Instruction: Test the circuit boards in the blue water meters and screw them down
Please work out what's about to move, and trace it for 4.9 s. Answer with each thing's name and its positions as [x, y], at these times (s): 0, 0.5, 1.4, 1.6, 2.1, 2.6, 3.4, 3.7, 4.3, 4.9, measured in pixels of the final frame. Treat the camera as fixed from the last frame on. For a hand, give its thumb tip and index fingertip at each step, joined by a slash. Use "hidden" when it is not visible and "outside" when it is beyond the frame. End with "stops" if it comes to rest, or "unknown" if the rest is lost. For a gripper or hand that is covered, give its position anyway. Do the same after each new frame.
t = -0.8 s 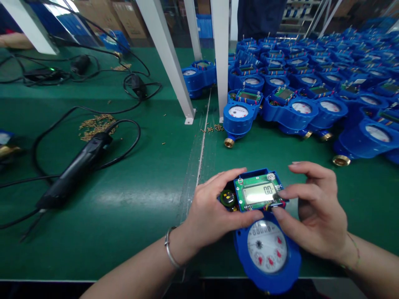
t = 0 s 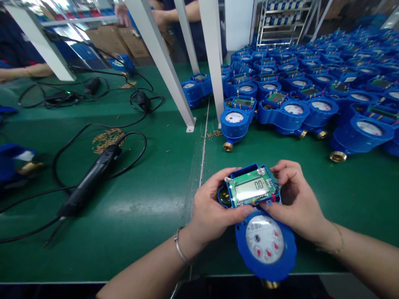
blue water meter: [260, 223] [260, 225] [258, 227] [258, 228] [259, 227] [257, 225] [256, 227] [255, 226] [258, 231] [259, 227]
green LCD circuit board in blue tray: [251, 188] [254, 189] [256, 191] [256, 190] [256, 190] [255, 190] [255, 193] [254, 192] [256, 198] [258, 198]
left hand: [254, 213]/[238, 171] [258, 216]/[240, 172] [260, 217]/[240, 172] [262, 216]/[242, 171] [263, 212]/[241, 172] [263, 211]/[242, 174] [269, 221]/[243, 176] [264, 213]/[240, 175] [267, 224]/[244, 178] [274, 234]/[246, 178]
right hand: [260, 203]/[274, 190] [251, 212]/[248, 201] [251, 214]/[246, 202] [252, 213]/[249, 205] [259, 219]/[249, 201] [279, 211]/[269, 212] [270, 208]/[260, 207] [274, 209]/[264, 201] [257, 213]/[252, 176] [257, 214]/[253, 177]

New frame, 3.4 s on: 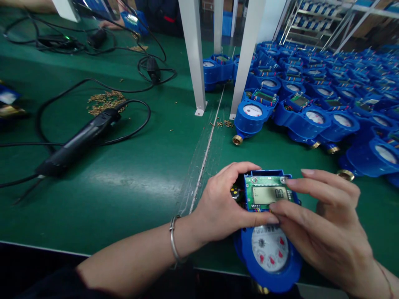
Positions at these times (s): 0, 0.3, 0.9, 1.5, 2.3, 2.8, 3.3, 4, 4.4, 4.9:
left hand: [281, 226]/[259, 172] [276, 217]/[256, 171] [278, 228]/[263, 175] [284, 240]/[264, 176] [273, 224]/[261, 178] stops
right hand: [283, 212]/[274, 209] [285, 214]/[280, 204] [267, 215]/[268, 175] [266, 216]/[269, 176] [293, 222]/[289, 220] [290, 220]/[279, 222] [290, 219]/[279, 222] [282, 218]/[281, 220] [285, 215]/[280, 223] [282, 216]/[280, 219]

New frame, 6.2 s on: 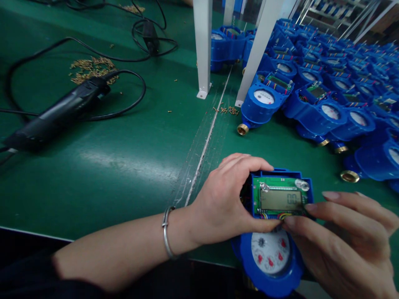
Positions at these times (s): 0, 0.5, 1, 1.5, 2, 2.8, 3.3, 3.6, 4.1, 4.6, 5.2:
blue water meter: [271, 233] [271, 234] [273, 233] [280, 222] [280, 219] [275, 222] [277, 220] [276, 220] [274, 218] [278, 218] [274, 217]
green LCD circuit board in blue tray: [281, 198] [281, 198] [279, 195] [270, 187] [269, 185] [267, 174] [268, 181] [266, 181] [260, 180] [265, 181] [262, 183]
left hand: [282, 221]/[274, 174] [281, 221]/[275, 174] [282, 226]/[272, 173] [271, 208]/[268, 161] [268, 207]/[266, 159] [278, 200]/[256, 150] [278, 208]/[261, 156] [275, 205]/[263, 157] [270, 202]/[250, 154] [270, 204]/[259, 157] [266, 204]/[256, 158]
right hand: [300, 223]/[287, 227] [298, 220]/[288, 220] [277, 225]/[305, 163] [268, 209]/[285, 152] [280, 188]/[283, 154] [260, 203]/[270, 158] [266, 194]/[271, 167] [263, 193]/[266, 165] [304, 208]/[295, 195] [274, 252]/[265, 184] [303, 208]/[292, 180]

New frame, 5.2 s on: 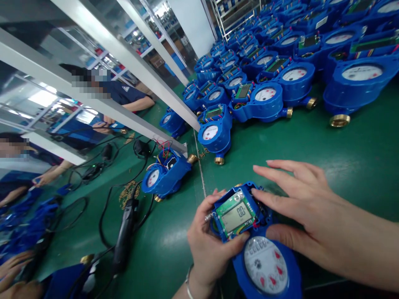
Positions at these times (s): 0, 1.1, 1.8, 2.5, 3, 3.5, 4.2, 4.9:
green LCD circuit board in blue tray: [236, 215] [237, 216] [240, 215] [242, 213] [243, 214] stops
left hand: [248, 232]/[220, 198] [250, 234]/[222, 199] [250, 233]/[222, 199] [253, 227]/[225, 197] [255, 229]/[227, 199] [254, 229]/[227, 200] [255, 227]/[230, 199] [257, 231]/[229, 202]
right hand: [265, 225]/[253, 198] [260, 230]/[257, 229] [263, 270]/[253, 199] [261, 237]/[261, 212] [272, 220]/[260, 206] [270, 219]/[263, 218] [276, 217]/[265, 193] [272, 216]/[264, 216]

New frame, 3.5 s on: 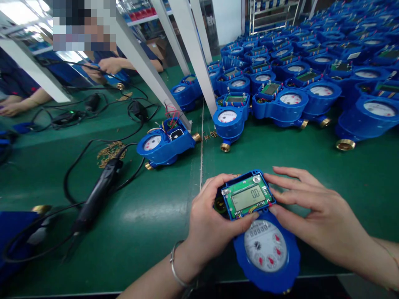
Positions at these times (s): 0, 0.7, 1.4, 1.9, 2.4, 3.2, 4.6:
left hand: [254, 213]/[235, 180] [256, 211]/[237, 180] [258, 214]/[236, 182] [257, 215]/[236, 184] [258, 215]/[235, 183] [259, 215]/[237, 183] [259, 235]/[238, 187]
right hand: [274, 206]/[267, 204] [278, 206]/[273, 183] [274, 205]/[268, 202] [274, 194]/[280, 203] [274, 206]/[262, 178] [274, 210]/[247, 173] [267, 215]/[261, 215]

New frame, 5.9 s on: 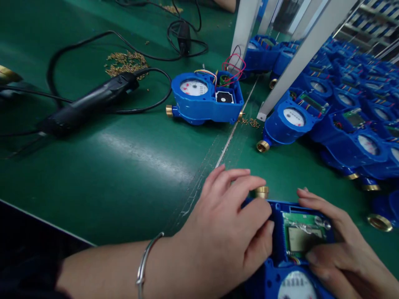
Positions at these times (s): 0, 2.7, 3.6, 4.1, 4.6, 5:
green LCD circuit board in blue tray: [305, 238] [288, 232] [297, 235] [302, 236] [301, 237] [295, 230]
left hand: [264, 223]/[267, 218] [276, 269]/[276, 231] [292, 246]/[263, 210] [295, 230]/[269, 211] [293, 240]/[270, 212] [291, 237]/[269, 208]
right hand: [310, 260]/[312, 263] [297, 253]/[296, 256] [304, 261]/[305, 268] [305, 264]/[307, 263] [303, 259]/[304, 261] [298, 254]/[295, 255]

